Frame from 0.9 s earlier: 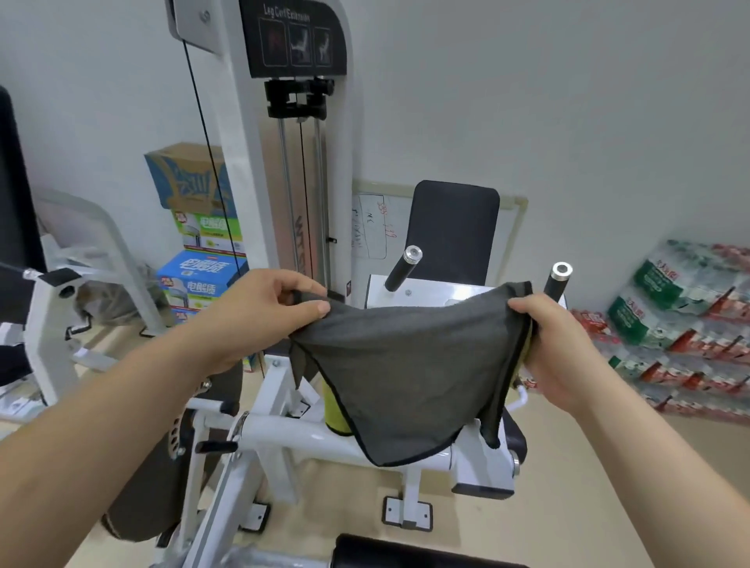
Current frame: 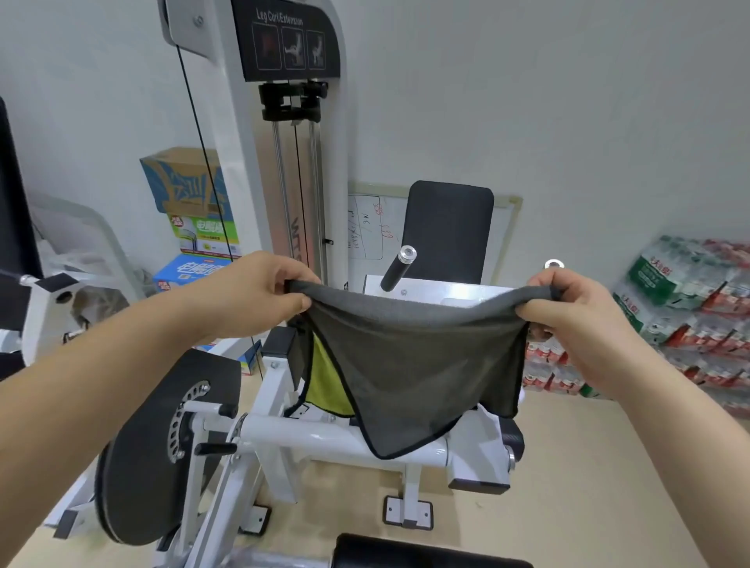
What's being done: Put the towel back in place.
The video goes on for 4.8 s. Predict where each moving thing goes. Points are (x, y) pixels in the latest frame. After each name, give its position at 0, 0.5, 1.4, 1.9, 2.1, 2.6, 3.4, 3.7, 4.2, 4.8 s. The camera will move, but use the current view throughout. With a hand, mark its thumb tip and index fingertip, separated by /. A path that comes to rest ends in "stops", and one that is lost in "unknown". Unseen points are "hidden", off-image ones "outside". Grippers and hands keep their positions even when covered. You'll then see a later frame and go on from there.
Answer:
gray and green towel: (410, 361) (406, 375) (422, 403) (421, 443) (418, 459) (422, 461) outside outside outside (3, 499)
left hand: (303, 297)/(320, 303) (276, 284)/(317, 300) (347, 315)/(317, 319) (349, 404)/(354, 405) (348, 482)/(345, 469) (368, 429)/(360, 427) (139, 523)/(143, 525) outside/(5, 506) outside (9, 480)/(24, 468)
right hand: (523, 312)/(525, 304) (522, 318)/(537, 318) (528, 310)/(523, 309) (513, 438)/(511, 434) (514, 509)/(505, 513) (478, 444)/(503, 447) (178, 518)/(195, 520) outside/(13, 520) outside (33, 472)/(27, 477)

